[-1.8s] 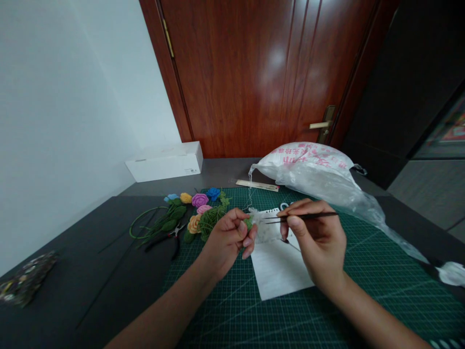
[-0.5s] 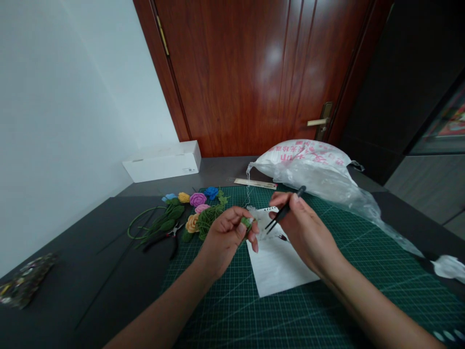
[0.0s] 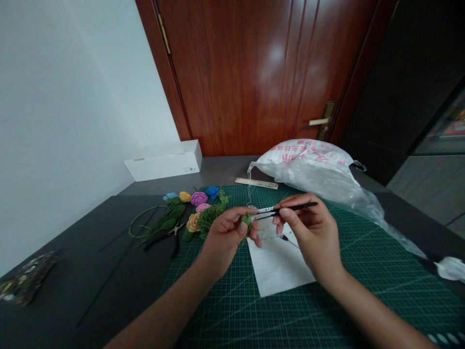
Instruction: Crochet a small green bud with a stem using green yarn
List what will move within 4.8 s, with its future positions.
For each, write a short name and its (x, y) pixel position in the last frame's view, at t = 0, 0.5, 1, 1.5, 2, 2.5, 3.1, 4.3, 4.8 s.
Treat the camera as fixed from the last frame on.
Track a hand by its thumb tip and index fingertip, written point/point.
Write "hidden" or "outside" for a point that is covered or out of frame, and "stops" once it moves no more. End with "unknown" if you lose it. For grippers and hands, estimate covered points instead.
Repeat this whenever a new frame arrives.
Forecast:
black tweezers: (285, 210) (285, 213) (283, 217) (281, 234) (296, 213) (290, 219) (287, 217) (290, 218) (283, 235)
left hand: (254, 224)/(258, 215) (253, 224)/(252, 208) (255, 228)/(257, 222) (256, 232)/(254, 226) (250, 222)/(248, 215) (255, 226)/(250, 222) (257, 232)/(252, 226) (254, 230)/(248, 224) (256, 234)/(249, 228)
right hand: (279, 207)/(285, 208) (279, 210)/(284, 214) (277, 215)/(281, 219) (264, 233)/(267, 242) (291, 212)/(293, 215) (281, 218)/(283, 220) (278, 214)/(281, 219) (283, 216)/(284, 220) (267, 233)/(267, 240)

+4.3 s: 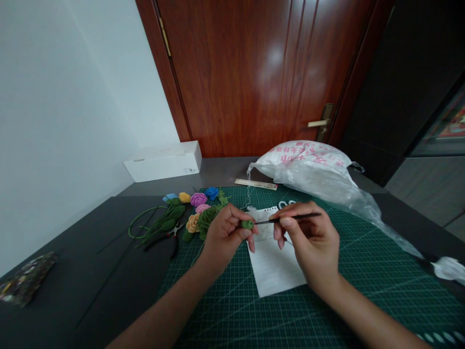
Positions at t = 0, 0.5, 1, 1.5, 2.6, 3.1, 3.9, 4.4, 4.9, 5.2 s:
black tweezers: (288, 218) (281, 235) (287, 212) (286, 214) (286, 213) (287, 213) (287, 208) (287, 217) (276, 221) (290, 202)
small green crocheted bud: (247, 225) (248, 229) (245, 224) (247, 226) (248, 226) (247, 225) (245, 220) (245, 219) (265, 240) (253, 225)
tuft of white fiber stuffing: (266, 231) (266, 231) (266, 231) (266, 231) (266, 231) (266, 231) (266, 231) (269, 228) (263, 229) (274, 205)
left hand: (253, 230)/(247, 224) (255, 234)/(248, 229) (250, 227)/(241, 221) (253, 230)/(242, 224) (254, 230)/(241, 224) (254, 230)/(242, 224) (248, 226)/(240, 220) (251, 219)/(246, 219) (272, 245)/(270, 229) (260, 228)/(256, 213)
right hand: (282, 217)/(282, 220) (265, 233)/(265, 239) (288, 207)/(290, 211) (284, 209)/(287, 215) (285, 208)/(290, 215) (284, 208)/(289, 215) (286, 201)/(288, 206) (275, 225)/(282, 226) (259, 230)/(268, 234) (274, 202)/(273, 211)

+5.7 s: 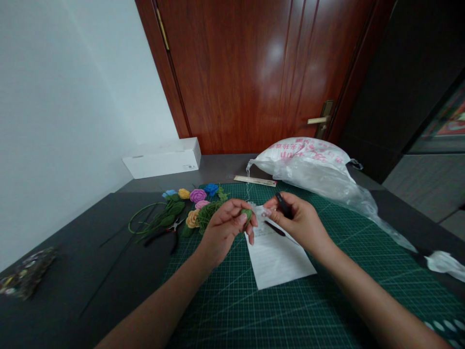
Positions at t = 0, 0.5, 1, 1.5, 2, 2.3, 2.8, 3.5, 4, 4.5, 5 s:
black tweezers: (284, 206) (286, 210) (285, 214) (284, 218) (279, 213) (286, 199) (283, 204) (285, 206) (285, 205) (283, 206) (278, 208)
small green crocheted bud: (247, 214) (248, 218) (244, 220) (248, 221) (250, 223) (248, 219) (246, 216) (249, 218) (250, 220) (250, 220) (252, 228)
tuft of white fiber stuffing: (264, 213) (261, 218) (258, 219) (257, 218) (256, 219) (254, 215) (251, 210) (253, 212) (252, 214) (252, 216) (255, 223)
left hand: (248, 217)/(251, 212) (247, 220)/(249, 215) (241, 212)/(249, 217) (245, 215)/(257, 209) (247, 216)/(256, 220) (247, 213)/(253, 215) (244, 210)/(251, 210) (247, 213)/(253, 212) (245, 213)/(255, 210) (245, 213)/(255, 217) (251, 219)/(257, 220)
right hand: (264, 211)/(265, 210) (266, 214)/(263, 214) (267, 216)/(264, 218) (265, 216)/(266, 219) (262, 219)/(262, 215) (290, 189)/(273, 202) (270, 204)/(276, 205) (273, 205)/(279, 208) (274, 202)/(281, 206) (273, 202)/(278, 208) (266, 207)/(273, 212)

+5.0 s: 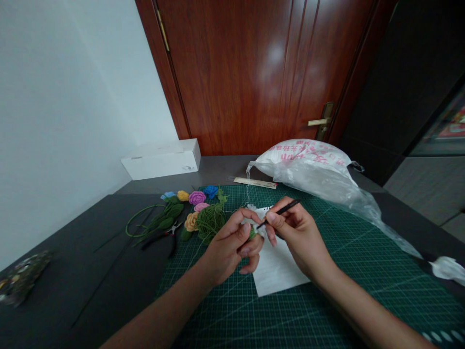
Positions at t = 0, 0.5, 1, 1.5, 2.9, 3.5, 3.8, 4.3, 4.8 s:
black tweezers: (279, 212) (276, 211) (291, 205) (286, 213) (282, 210) (282, 211) (278, 217) (289, 212) (286, 225)
small green crocheted bud: (252, 234) (254, 234) (248, 227) (249, 229) (253, 229) (253, 230) (254, 233) (246, 222) (248, 226)
left hand: (251, 223)/(257, 225) (253, 224)/(256, 229) (246, 217)/(251, 222) (246, 218)/(252, 223) (252, 220)/(253, 224) (251, 220)/(252, 223) (254, 226)/(253, 227) (243, 214)/(245, 218) (247, 217)/(249, 222)
right hand: (267, 212)/(274, 217) (263, 214)/(269, 218) (284, 201)/(286, 206) (274, 211)/(278, 216) (271, 210)/(273, 214) (272, 210)/(276, 217) (262, 218)/(267, 223) (278, 215)/(277, 214) (269, 227)/(268, 228)

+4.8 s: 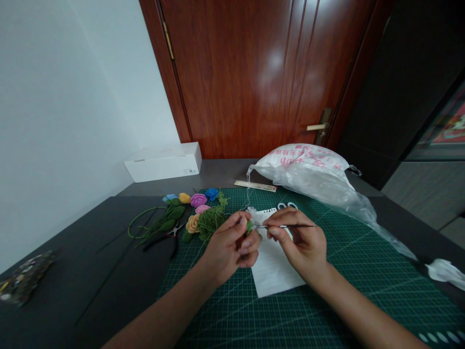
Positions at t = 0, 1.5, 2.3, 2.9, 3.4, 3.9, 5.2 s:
black tweezers: (286, 226) (281, 220) (288, 211) (286, 214) (281, 215) (293, 208) (282, 215)
small green crocheted bud: (249, 227) (256, 235) (252, 227) (254, 230) (255, 234) (253, 228) (254, 232)
tuft of white fiber stuffing: (255, 224) (258, 233) (254, 222) (255, 225) (257, 229) (256, 222) (258, 229)
left hand: (248, 218)/(250, 223) (255, 228)/(254, 231) (254, 222)/(248, 226) (255, 224)/(250, 228) (258, 229)/(250, 229) (256, 226)/(248, 224) (260, 233)/(248, 230)
right hand: (269, 228)/(268, 229) (267, 219)/(271, 226) (281, 208)/(282, 213) (278, 213)/(279, 217) (273, 212)/(276, 219) (284, 206)/(284, 211) (269, 216)/(273, 223)

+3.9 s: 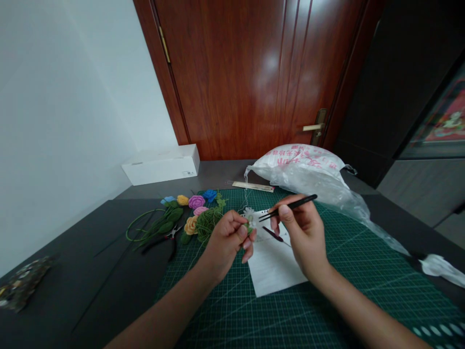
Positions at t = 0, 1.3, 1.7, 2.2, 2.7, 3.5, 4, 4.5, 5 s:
black tweezers: (288, 207) (278, 215) (275, 213) (280, 211) (277, 213) (279, 213) (281, 212) (273, 220) (281, 209)
left hand: (253, 226)/(245, 225) (256, 233)/(245, 230) (256, 230)/(252, 231) (254, 229)/(247, 232) (254, 230)/(247, 233) (252, 226)/(250, 233) (253, 228)/(251, 227) (255, 233)/(249, 236) (255, 231)/(254, 231)
right hand: (279, 206)/(279, 211) (265, 216)/(269, 223) (267, 211)/(271, 219) (274, 209)/(275, 212) (271, 211)/(274, 216) (270, 211)/(270, 217) (276, 208)/(276, 215) (261, 219)/(264, 227) (275, 207)/(275, 211)

